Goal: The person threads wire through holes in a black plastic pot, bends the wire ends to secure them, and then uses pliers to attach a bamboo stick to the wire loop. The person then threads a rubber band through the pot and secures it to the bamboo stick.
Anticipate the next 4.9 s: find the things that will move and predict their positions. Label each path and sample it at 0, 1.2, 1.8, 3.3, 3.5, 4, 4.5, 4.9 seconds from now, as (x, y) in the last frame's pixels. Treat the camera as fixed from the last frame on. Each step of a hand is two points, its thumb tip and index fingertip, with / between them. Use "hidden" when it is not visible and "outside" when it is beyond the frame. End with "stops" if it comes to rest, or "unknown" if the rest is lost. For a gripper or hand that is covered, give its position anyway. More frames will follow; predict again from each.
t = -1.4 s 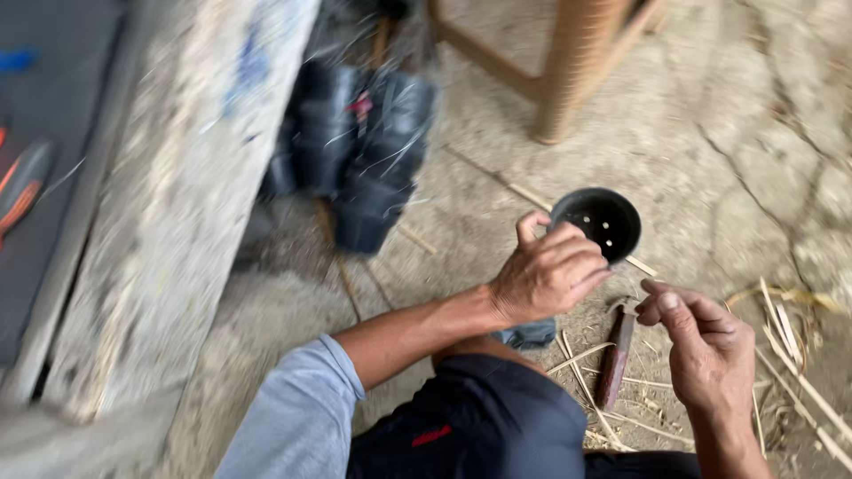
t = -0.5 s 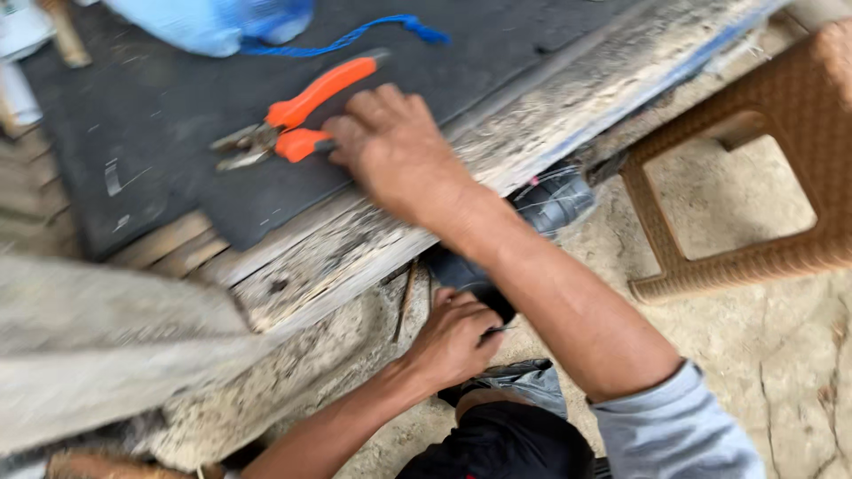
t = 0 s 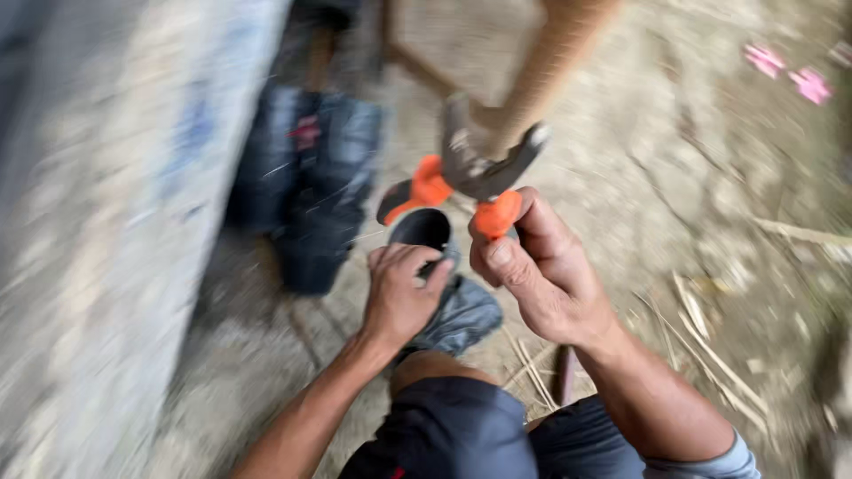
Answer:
small black plastic pot: (422, 237) outside outside outside outside outside outside outside
orange and grey pliers: (466, 189) outside outside outside outside outside outside outside
left hand: (450, 264)/(438, 257) outside outside outside outside outside outside outside
right hand: (500, 254)/(489, 236) outside outside outside outside outside outside outside

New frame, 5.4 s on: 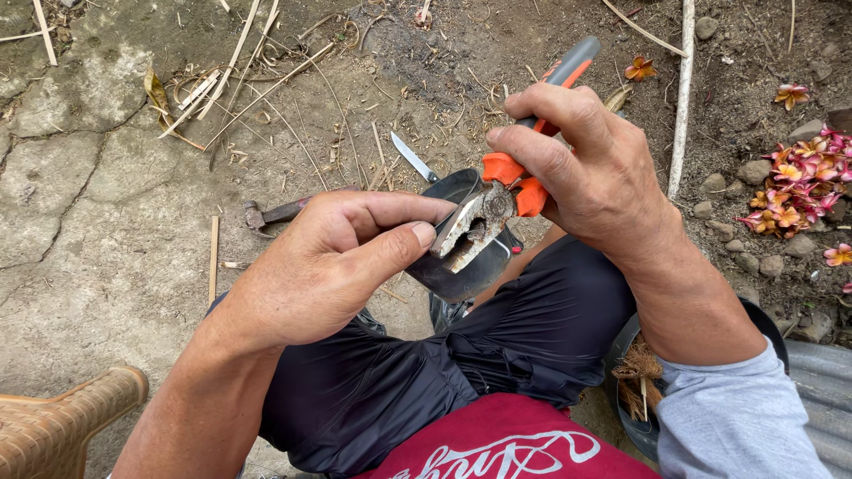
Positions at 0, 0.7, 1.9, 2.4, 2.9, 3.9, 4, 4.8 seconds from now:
small black plastic pot: (461, 246) (457, 258) (449, 258) (453, 254) (453, 253) (449, 251) (448, 249) (429, 245)
orange and grey pliers: (516, 180) (520, 182) (506, 188) (511, 182) (512, 180) (512, 181) (509, 181) (490, 186)
short piece of thin wire: hidden hidden hidden (520, 218) (518, 215) (516, 214) (513, 213) (487, 200)
left hand: (427, 231)/(466, 222) (425, 236)/(459, 230) (420, 225)/(457, 217) (419, 224)/(453, 216) (421, 223)/(456, 215) (421, 226)/(453, 218) (418, 224)/(449, 216) (409, 216)/(438, 209)
right hand: (494, 171)/(492, 131) (493, 172)/(497, 135) (489, 166)/(486, 147) (491, 169)/(489, 139) (497, 165)/(497, 137) (494, 160)/(497, 133) (493, 162)/(495, 137) (473, 160)/(494, 154)

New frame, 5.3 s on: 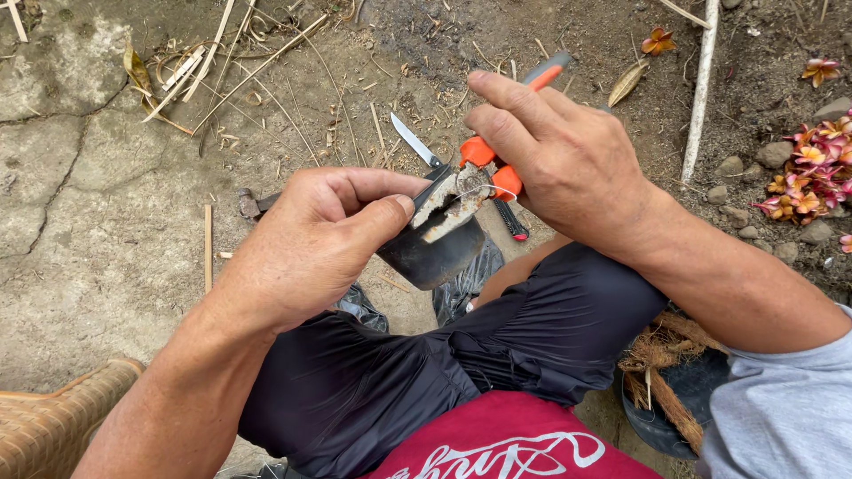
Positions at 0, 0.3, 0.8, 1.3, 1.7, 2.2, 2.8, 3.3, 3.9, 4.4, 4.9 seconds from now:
small black plastic pot: (431, 236) (418, 213) (385, 172) (397, 168) (388, 170) (383, 161) (357, 149) (383, 155) (383, 163) (387, 174) (385, 165)
orange and grey pliers: (493, 165) (505, 124) (500, 142) (462, 95) stops
short piece of thin wire: (493, 188) hidden hidden hidden (418, 112) hidden hidden hidden hidden hidden (407, 117)
left hand: (412, 206)/(442, 200) (394, 191)/(419, 188) (364, 154)/(386, 155) (377, 150)/(401, 156) (369, 157)/(396, 159) (366, 148)/(395, 150) (376, 164)/(386, 147) (370, 147)/(394, 150) (371, 164)/(391, 162) (371, 183)/(390, 182) (381, 170)/(402, 174)
right hand: (486, 151)/(473, 113) (500, 138)/(484, 77) (489, 154)/(497, 126) (433, 143)/(429, 91) (409, 148)/(391, 115) (415, 159)/(401, 133) (429, 156)/(408, 139) (411, 151)/(406, 136) (424, 148)/(417, 132) (432, 134)/(419, 113) (423, 169)/(411, 122)

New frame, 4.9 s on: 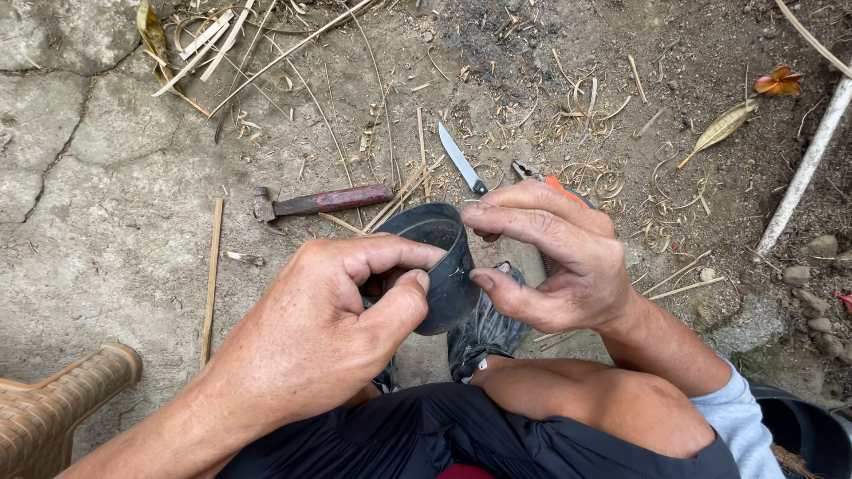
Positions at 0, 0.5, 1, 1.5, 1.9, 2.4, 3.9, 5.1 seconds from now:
small black plastic pot: (433, 267) (441, 274) (438, 279) (428, 234) (448, 252) (433, 239) (411, 175) (391, 171)
short piece of thin wire: (473, 202) (478, 223) (474, 227) hidden hidden hidden (427, 225) (433, 218)
left hand: (427, 282)/(451, 276) (434, 298)/(460, 286) (437, 326)/(457, 290) (439, 346)/(462, 289) (425, 358)/(442, 316) (390, 247)/(380, 212) (394, 235)/(399, 200) (409, 260)/(409, 191)
right hand: (480, 270)/(477, 216) (472, 282)/(472, 231) (490, 299)/(478, 250) (542, 284)/(521, 222) (476, 214)/(467, 193) (472, 212)/(481, 188) (448, 232)/(455, 210) (430, 242)/(448, 221)

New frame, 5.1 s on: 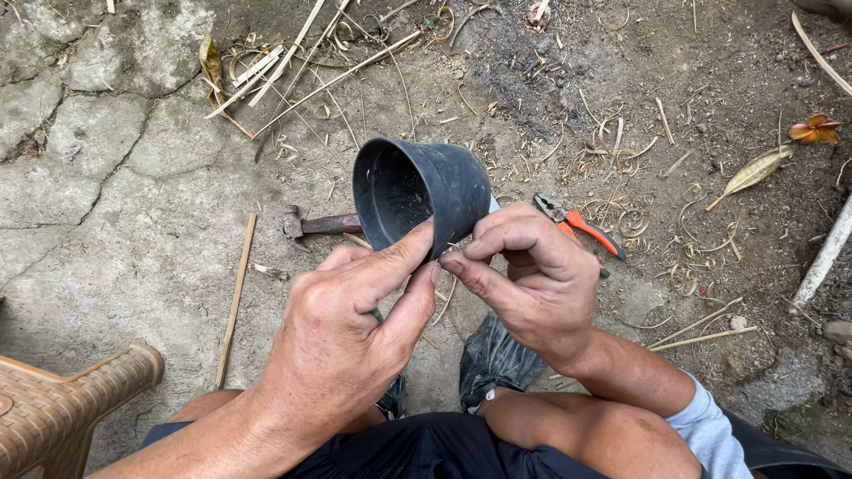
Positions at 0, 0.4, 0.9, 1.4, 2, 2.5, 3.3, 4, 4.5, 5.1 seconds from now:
small black plastic pot: (421, 200) (402, 197) (400, 198) (389, 217) (420, 315) (427, 337) (430, 337) (471, 338) (529, 382) (580, 445)
short piece of thin wire: (457, 245) (450, 252) (450, 243) (465, 261) (498, 300) (502, 323) hidden hidden hidden hidden
left hand: (432, 283)/(436, 219) (436, 282)/(442, 226) (427, 282)/(429, 225) (425, 322)/(450, 272) (467, 410)/(479, 366) (472, 433)/(498, 396) (486, 450)/(500, 429) (470, 454)/(516, 451) outside outside
right hand: (452, 268)/(471, 249) (462, 269)/(467, 244) (466, 274)/(455, 255) (485, 300)/(464, 287) (515, 377)/(500, 380) (524, 388)/(502, 414) (521, 407)/(522, 437) (537, 431)/(539, 407) (548, 445)/(544, 434) outside

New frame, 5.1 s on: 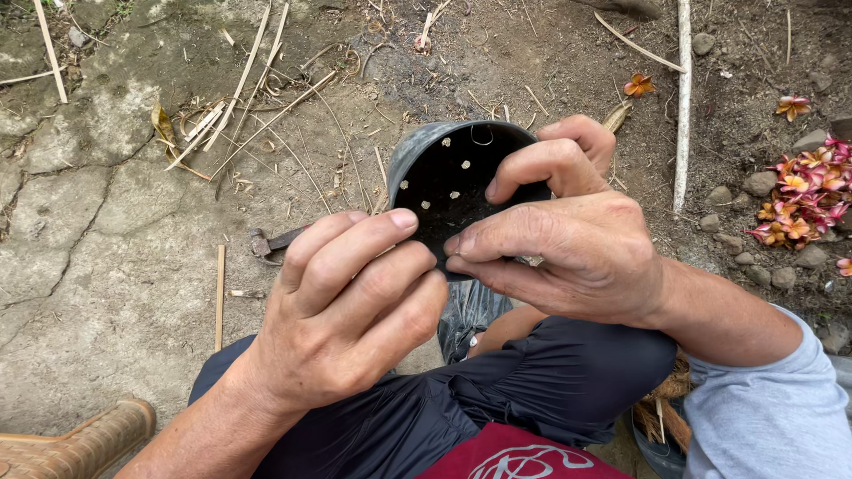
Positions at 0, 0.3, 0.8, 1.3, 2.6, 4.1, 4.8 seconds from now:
small black plastic pot: (466, 194) (463, 196) (459, 204) (457, 207) (460, 218) (440, 208) (438, 210)
left hand: (433, 287)/(435, 282) (433, 291)/(439, 287) (436, 297)/(449, 282) (430, 305)/(449, 287) (439, 315)/(463, 294) (422, 309)/(438, 288) (427, 310)/(443, 292)
right hand: (450, 284)/(460, 250) (457, 274)/(463, 251) (476, 292)/(463, 259) (519, 354)/(476, 277) (522, 356)/(497, 286) (510, 346)/(463, 273) (512, 350)/(467, 277)

